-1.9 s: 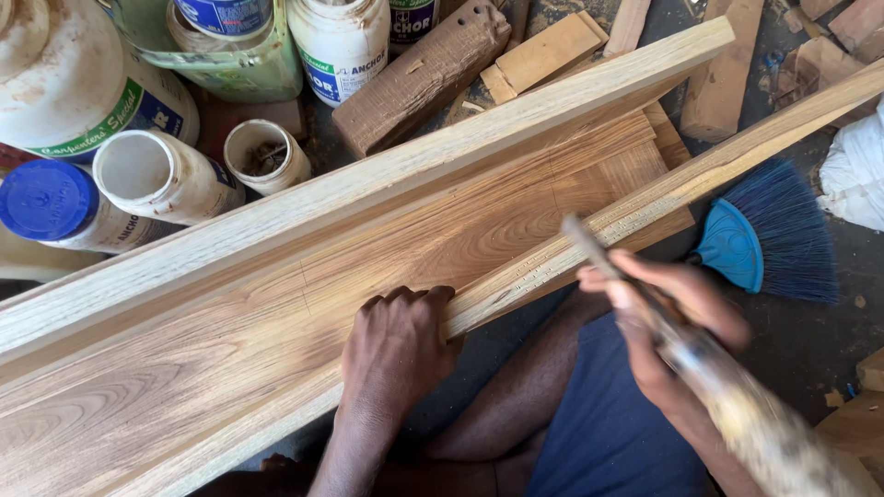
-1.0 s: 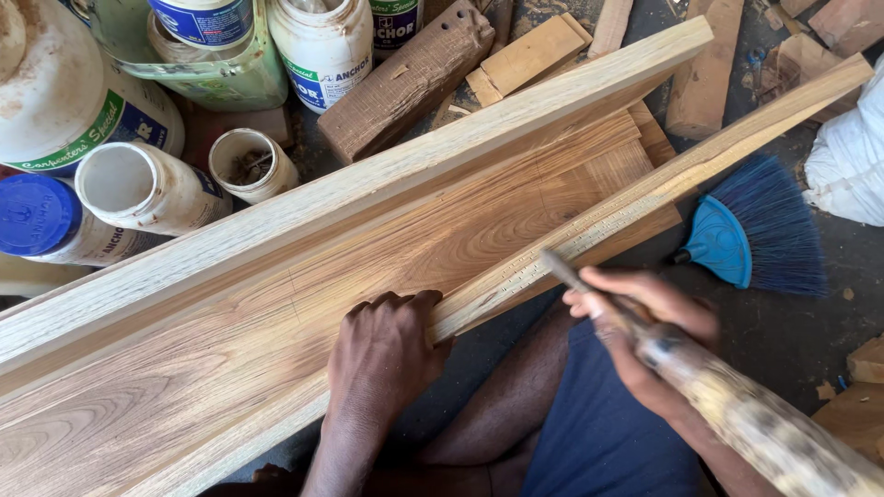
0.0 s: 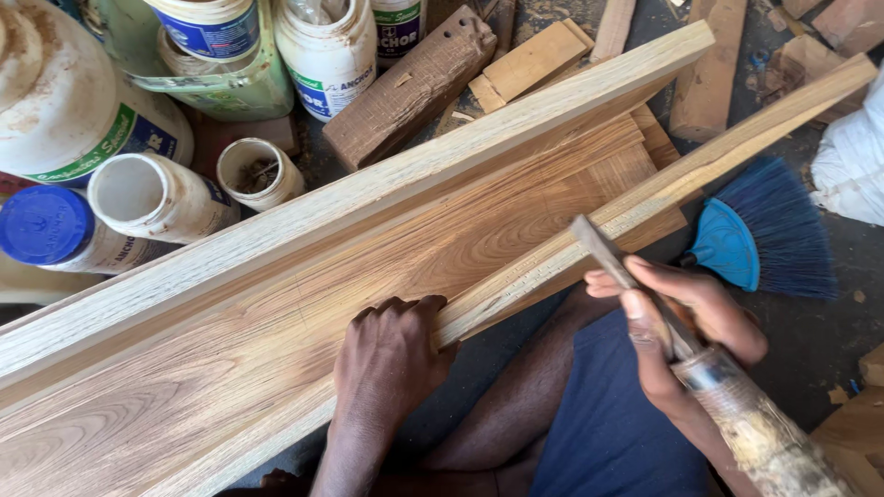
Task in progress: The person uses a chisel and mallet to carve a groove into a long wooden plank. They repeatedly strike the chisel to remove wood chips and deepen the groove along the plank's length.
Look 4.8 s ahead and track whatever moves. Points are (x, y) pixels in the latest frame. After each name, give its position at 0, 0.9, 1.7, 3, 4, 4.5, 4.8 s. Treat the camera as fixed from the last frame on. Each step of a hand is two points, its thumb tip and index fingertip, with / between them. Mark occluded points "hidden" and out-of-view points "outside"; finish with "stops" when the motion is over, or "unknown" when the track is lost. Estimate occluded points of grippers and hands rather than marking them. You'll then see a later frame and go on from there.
wooden-handled chisel: (711, 380) (719, 390) (708, 388) (705, 358) (737, 370) (717, 368) (735, 355)
right hand: (633, 296)/(638, 260) (657, 309)/(667, 269) (604, 320)/(599, 282) (596, 293)/(592, 253) (620, 288)/(615, 252) (625, 276)/(623, 246) (644, 270)/(648, 232)

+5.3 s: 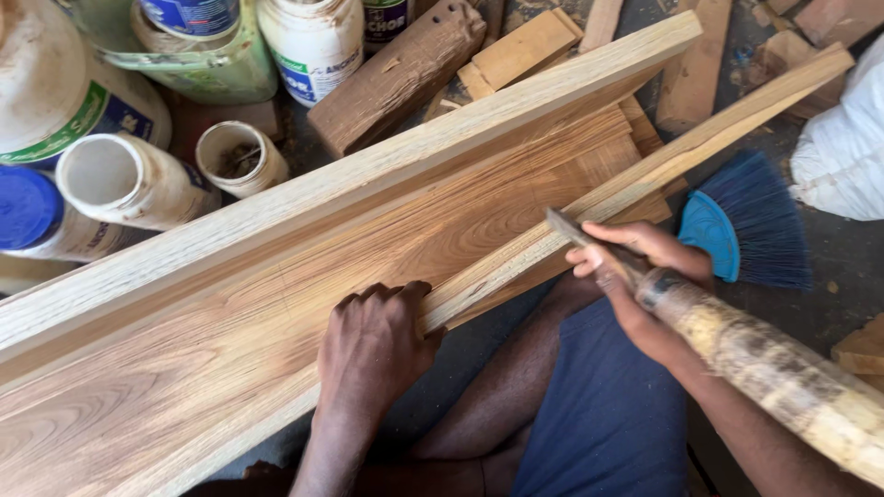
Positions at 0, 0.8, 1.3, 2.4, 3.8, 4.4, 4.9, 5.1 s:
wooden-handled chisel: (709, 324) (720, 350) (689, 351) (683, 359) (684, 366) (664, 362) (644, 383) (658, 376)
right hand: (591, 258)/(586, 217) (614, 272)/(614, 234) (568, 285)/(561, 236) (588, 289)/(583, 253) (598, 284)/(593, 246) (566, 291)/(560, 250) (550, 320)/(546, 278) (574, 305)/(574, 265)

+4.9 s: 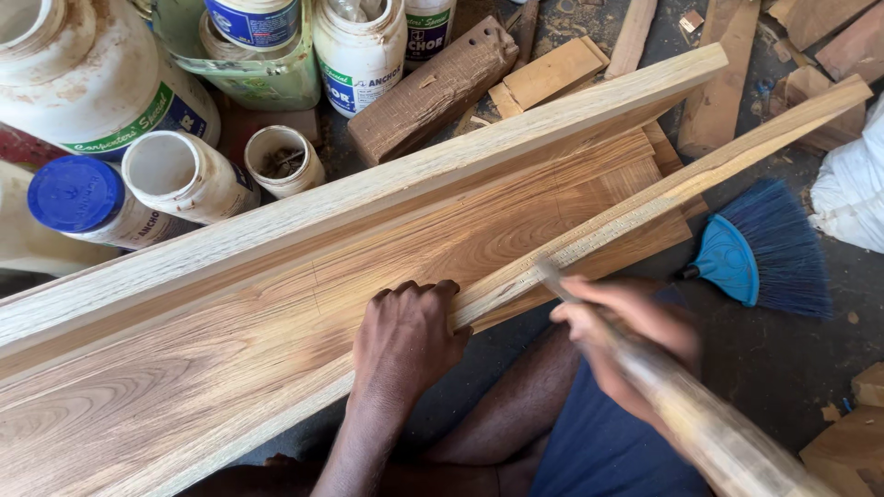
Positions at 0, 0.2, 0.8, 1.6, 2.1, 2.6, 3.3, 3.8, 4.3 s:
wooden-handled chisel: (666, 387) (680, 381) (685, 385) (692, 423) (702, 376) (692, 359) (692, 363) (688, 351) (687, 361)
left hand: (463, 331)/(444, 297) (462, 330)/(445, 298) (459, 336)/(449, 265) (478, 353)/(459, 270) (458, 338)/(437, 304) (457, 340)/(440, 299) (461, 338)/(442, 303) (457, 340)/(443, 298) (459, 338)/(444, 294)
right hand: (576, 324)/(574, 283) (600, 310)/(601, 273) (602, 316)/(597, 281) (640, 375)/(658, 354) (618, 311)/(612, 295) (592, 301)/(606, 286) (601, 309)/(608, 292) (614, 294)/(629, 271) (602, 293)/(617, 275)

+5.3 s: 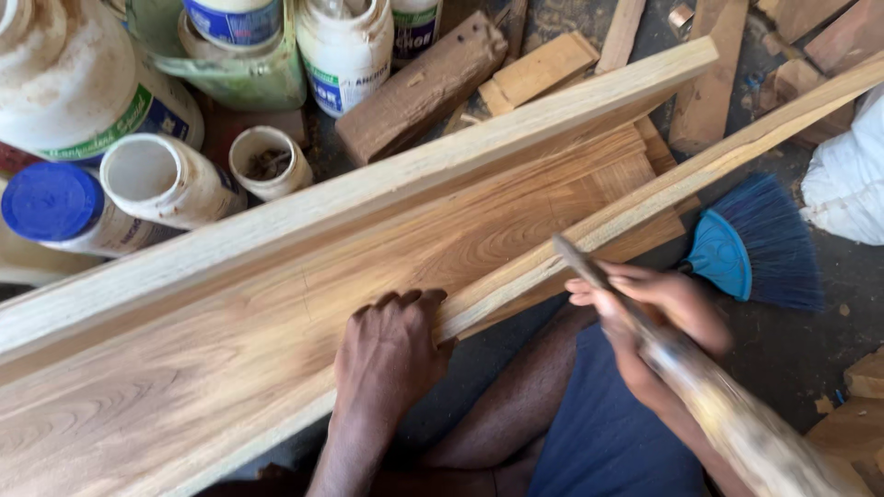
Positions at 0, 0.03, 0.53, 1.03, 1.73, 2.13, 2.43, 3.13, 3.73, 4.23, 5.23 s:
wooden-handled chisel: (691, 376) (694, 378) (692, 386) (705, 387) (707, 379) (716, 373) (704, 367) (703, 368) (708, 377) (721, 383) (710, 363)
right hand: (625, 298)/(605, 277) (639, 294)/(606, 271) (597, 313)/(603, 294) (648, 295)/(610, 280) (623, 297)/(639, 279) (641, 296)/(658, 282) (603, 284)/(615, 266) (601, 293)/(610, 273) (605, 308)/(614, 292) (647, 306)/(664, 290) (609, 280)/(622, 263)

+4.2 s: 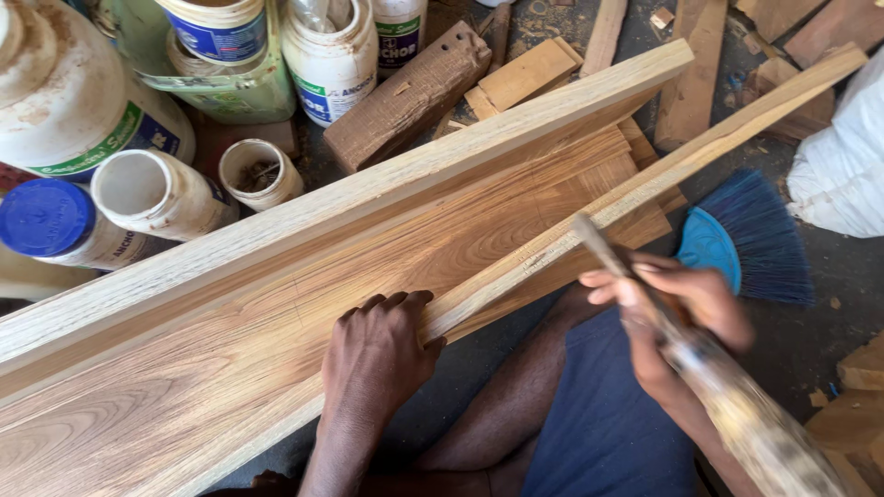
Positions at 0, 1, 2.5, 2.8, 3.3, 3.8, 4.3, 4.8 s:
wooden-handled chisel: (702, 367) (692, 349) (706, 370) (706, 367) (690, 355) (700, 344) (700, 348) (705, 329)
right hand: (628, 295)/(644, 279) (592, 271)/(604, 255) (638, 294)/(655, 278) (628, 293)/(644, 275) (584, 285)/(593, 264) (596, 272)/(610, 247) (603, 269)/(618, 246) (592, 258)/(602, 241)

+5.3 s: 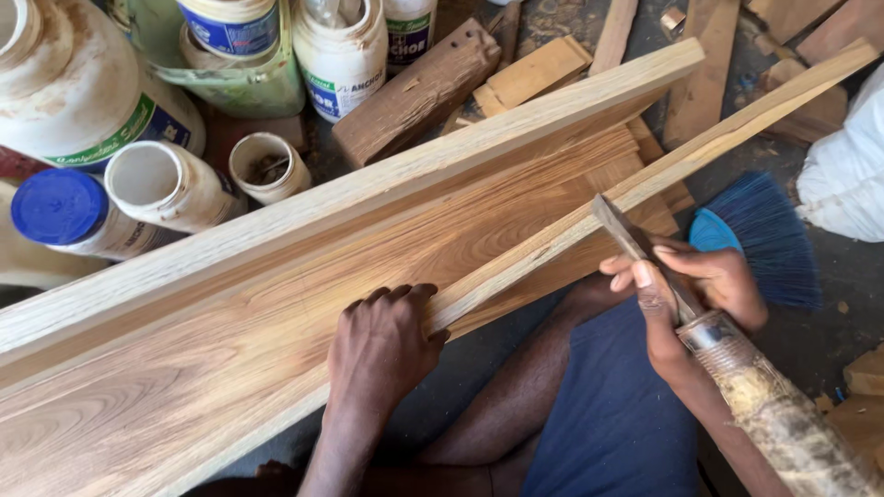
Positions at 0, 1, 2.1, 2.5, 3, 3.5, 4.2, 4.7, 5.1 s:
wooden-handled chisel: (725, 352) (721, 351) (673, 396) (747, 375) (869, 75) (719, 100) (714, 92) (731, 81) (738, 70)
long narrow-edged wooden plank: (481, 283) (478, 282) (488, 275) (456, 295) (497, 299) (627, 282) (615, 269) (607, 259) (605, 262)
small dark wood block: (787, 80) (787, 80) (787, 80) (787, 80) (787, 80) (779, 74) (760, 96) (746, 100) (760, 68)
left hand: (440, 337)/(421, 297) (436, 337)/(418, 298) (453, 332)/(417, 306) (403, 351)/(378, 315) (400, 324)/(371, 295) (405, 301)/(374, 276) unknown
right hand: (641, 272)/(665, 256) (631, 266)/(646, 254) (628, 330)/(646, 321) (747, 342)/(747, 337) (833, 137)/(834, 124) (729, 158)/(743, 71) (736, 127)/(741, 97) (728, 129)/(762, 90) (749, 112)/(779, 43)

